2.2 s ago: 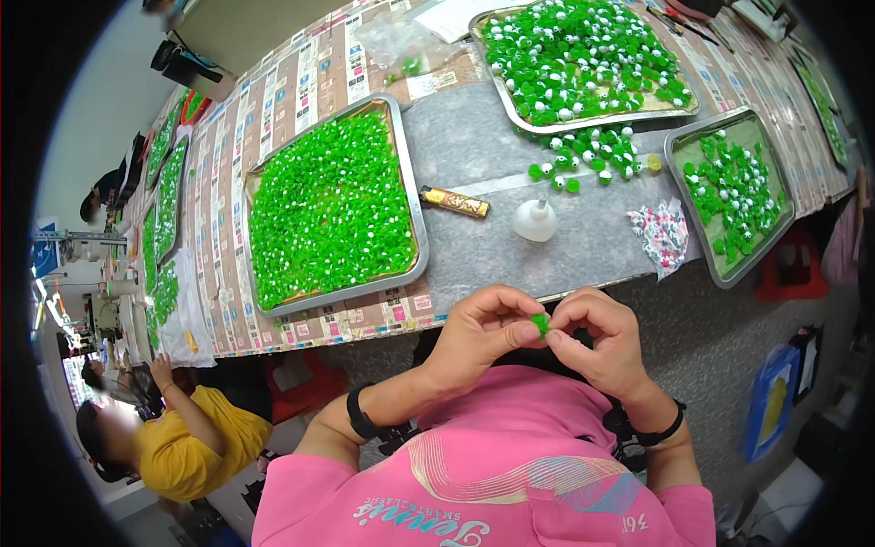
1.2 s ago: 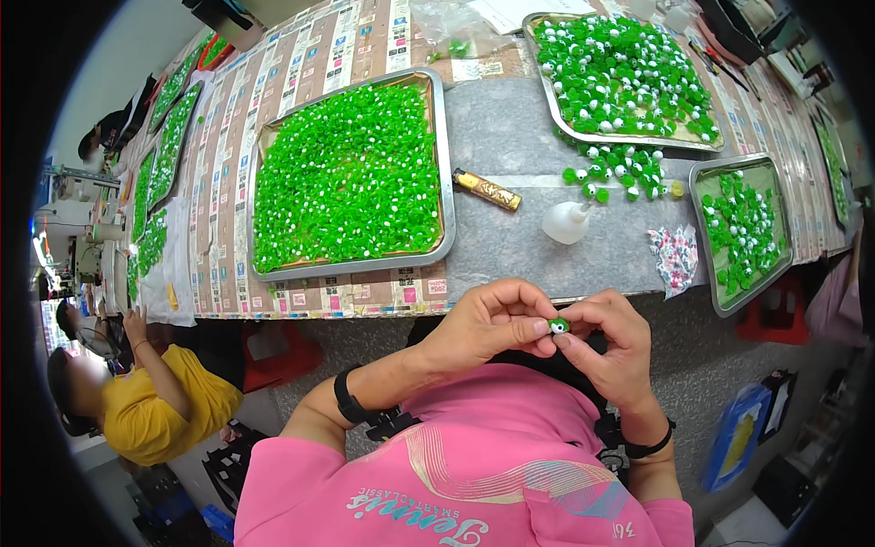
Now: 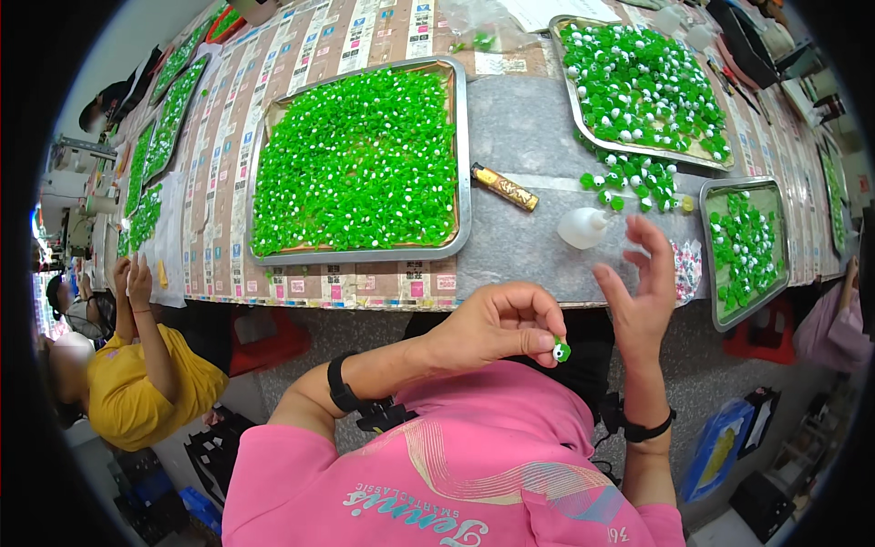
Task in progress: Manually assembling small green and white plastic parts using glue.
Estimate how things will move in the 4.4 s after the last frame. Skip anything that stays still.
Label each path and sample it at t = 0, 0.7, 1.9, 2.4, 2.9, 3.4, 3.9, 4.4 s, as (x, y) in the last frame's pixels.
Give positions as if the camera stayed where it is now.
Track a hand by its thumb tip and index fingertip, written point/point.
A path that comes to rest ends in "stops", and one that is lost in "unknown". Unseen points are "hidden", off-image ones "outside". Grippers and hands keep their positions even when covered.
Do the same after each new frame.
green and white plastic toy piece: (562, 351) (552, 361) hidden (556, 364) (557, 363) (555, 362) (558, 346) (565, 328)
translucent white glue bottle: (582, 228) (659, 348) (645, 379) (643, 377) (642, 377) (651, 379) (586, 245) (572, 230)
right hand: (598, 266)/(632, 227) (627, 381)/(667, 321) (609, 408)/(647, 364) (604, 403)/(645, 364) (604, 401)/(645, 365) (612, 397)/(652, 363) (576, 262)/(591, 232) (580, 334)/(588, 301)

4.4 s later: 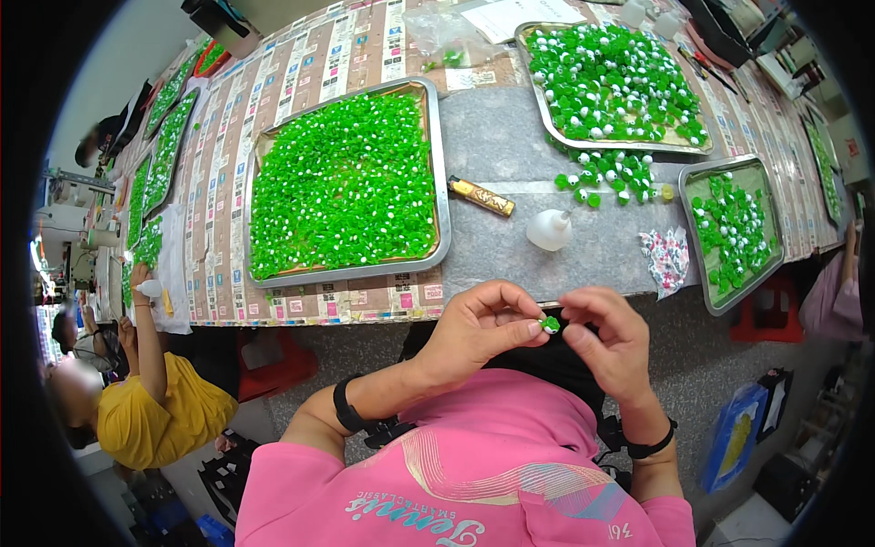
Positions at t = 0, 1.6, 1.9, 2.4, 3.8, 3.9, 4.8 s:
left hand: (532, 326)/(532, 314) (544, 331)/(552, 320) (541, 331)/(549, 320) (541, 329)/(547, 319) (551, 331)/(555, 305) (552, 332)/(557, 305) (544, 341)/(551, 322)
right hand: (566, 330)/(570, 297) (562, 339)/(565, 329) (560, 340)/(563, 329) (558, 338)/(561, 328) (566, 338)/(571, 309) (567, 339)/(573, 310) (560, 339)/(563, 317)

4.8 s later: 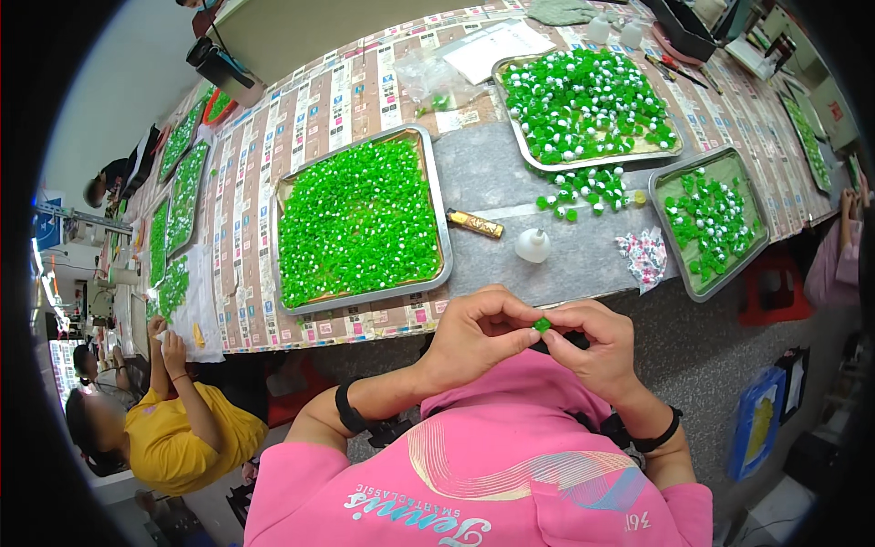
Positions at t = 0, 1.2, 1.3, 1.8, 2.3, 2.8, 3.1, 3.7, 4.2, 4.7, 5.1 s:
green and white plastic toy piece: (541, 325) (525, 317) (526, 317) (533, 324) (462, 196) (428, 81) (434, 100) (429, 88) (384, 67) (367, 81) (382, 97)
clear plastic bag: (436, 81) (436, 81) (436, 81) (436, 81) (436, 81) (436, 81) (437, 82) (442, 94) (413, 69) (391, 86) (389, 87)
left hand: (535, 338)/(538, 321) (491, 320)/(499, 300) (495, 322)/(503, 302) (519, 327)/(520, 318) (455, 192)/(448, 199) (420, 76)/(416, 85) (423, 94)/(419, 105) (423, 87)/(425, 95) (377, 69)/(378, 74) (360, 81)/(357, 86) (375, 96)/(374, 103)
right hand: (549, 335)/(548, 316) (528, 326)/(531, 311) (531, 326)/(533, 310) (539, 334)/(545, 323) (561, 312)/(564, 308) (572, 313)/(574, 310) (570, 311)/(572, 309) (565, 313)/(567, 309) (565, 310)/(567, 308) (563, 311)/(565, 308) (572, 309)/(574, 306)

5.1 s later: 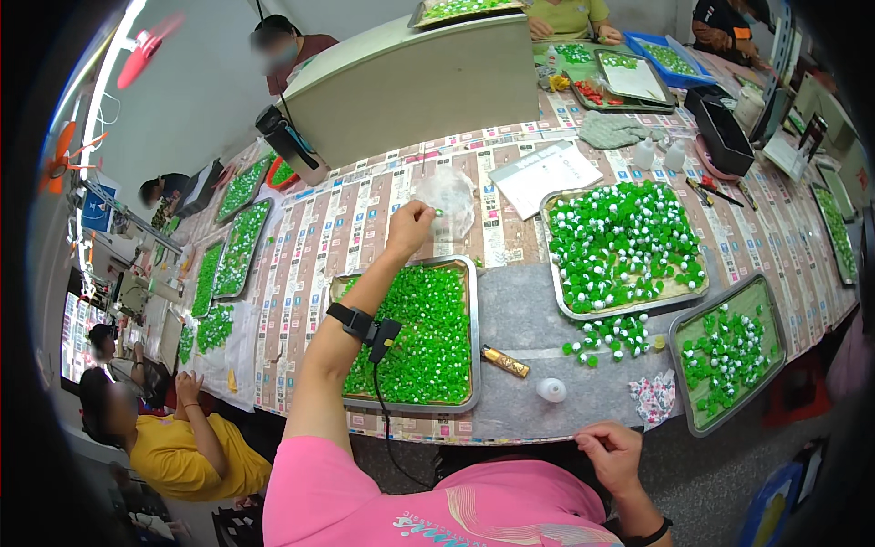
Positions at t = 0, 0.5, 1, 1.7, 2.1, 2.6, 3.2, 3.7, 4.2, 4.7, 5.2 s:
green and white plastic toy piece: (439, 213) (469, 228) (480, 254) (535, 318) (528, 314) (501, 308) hidden hidden hidden hidden hidden
clear plastic bag: (446, 204) (505, 264) (518, 304) (523, 283) (538, 304) (530, 305) (478, 188) stops
left hand: (433, 212)/(430, 217) (459, 227)/(469, 232) (472, 250)/(476, 260) (526, 322)/(526, 314) (524, 312)/(517, 305) (493, 311)/(486, 298) (457, 232)/(450, 211) (477, 255)/(472, 250) (480, 263)/(479, 258) (482, 244)/(489, 241) (478, 246)/(485, 240)
right hand: (579, 440)/(582, 438) (578, 347)/(584, 318) (560, 297)/(559, 291) (562, 282)/(562, 284) (563, 296)/(564, 301) (568, 288)/(565, 290) (562, 268)/(553, 252) (601, 360)/(590, 349) (604, 382)/(595, 371) (601, 393)/(593, 384) (601, 398)/(593, 389)

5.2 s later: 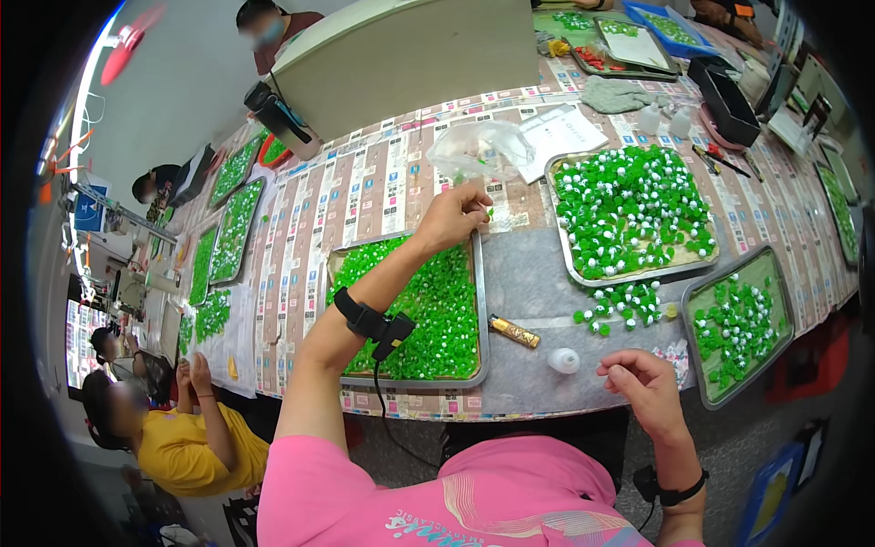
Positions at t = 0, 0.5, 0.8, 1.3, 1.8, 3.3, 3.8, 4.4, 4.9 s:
tiny green plastic bit: (489, 213) (477, 265) hidden hidden hidden hidden hidden hidden hidden
small green plastic part: hidden hidden hidden hidden hidden hidden (472, 363) (518, 401) (539, 406)
small heap of green and white pieces: (621, 305) (621, 305) (621, 305) (621, 305) (621, 305) (619, 305) (611, 310) (601, 314) (598, 319)
left hand: (479, 213)/(486, 206) (458, 257)/(463, 244) (430, 293)/(439, 277) (426, 328)/(427, 317) (421, 345)/(411, 314) (426, 330)/(428, 323) (466, 367)/(467, 359) (512, 404)/(517, 398) (534, 413)/(542, 399)
right hand: (614, 369)/(605, 360) (622, 375)/(615, 366) (615, 379)/(608, 370) (616, 387)/(610, 380) (617, 406)/(613, 397) (653, 334)/(658, 307) (646, 312)/(657, 289) (630, 330)/(638, 304) (622, 356)/(624, 338)

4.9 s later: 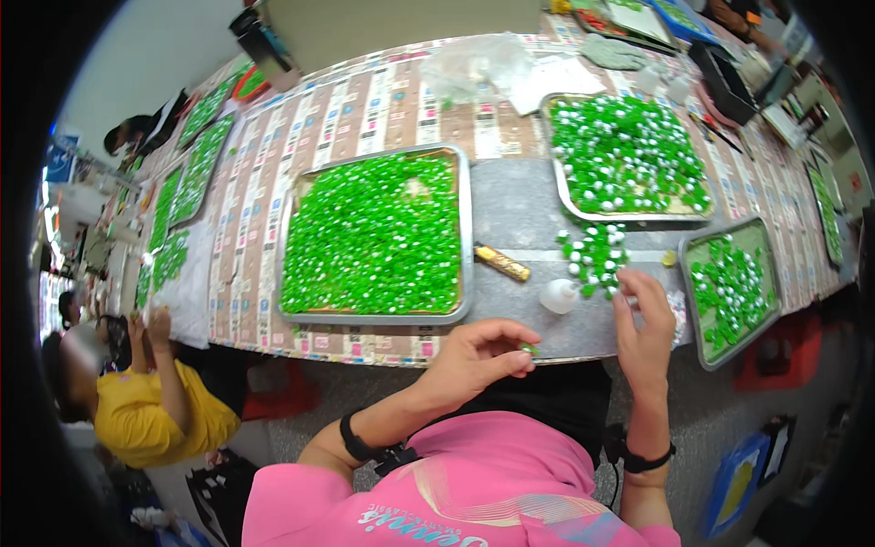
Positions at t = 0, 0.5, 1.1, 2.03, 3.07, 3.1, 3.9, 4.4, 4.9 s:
translucent white glue bottle: (559, 295) (559, 295) (559, 295) (559, 295) (583, 342) (586, 347) (609, 366) (607, 364) hidden
small green plastic part: (530, 350) (557, 350) (565, 349) (554, 354) (519, 331) (519, 331) (529, 341) stops
left hand: (526, 358)/(534, 342) (544, 351)/(552, 340) (550, 347)/(556, 339) (546, 358)/(550, 346) (510, 333)/(519, 322) (511, 334)/(520, 323) (518, 337)/(525, 334) unknown
right hand: (621, 299)/(624, 279) (558, 364)/(565, 345) (567, 358)/(568, 342) (558, 361)/(560, 350) (572, 347)/(584, 310) (575, 354)/(588, 315) (583, 382)/(613, 355) (580, 380)/(610, 352) unknown

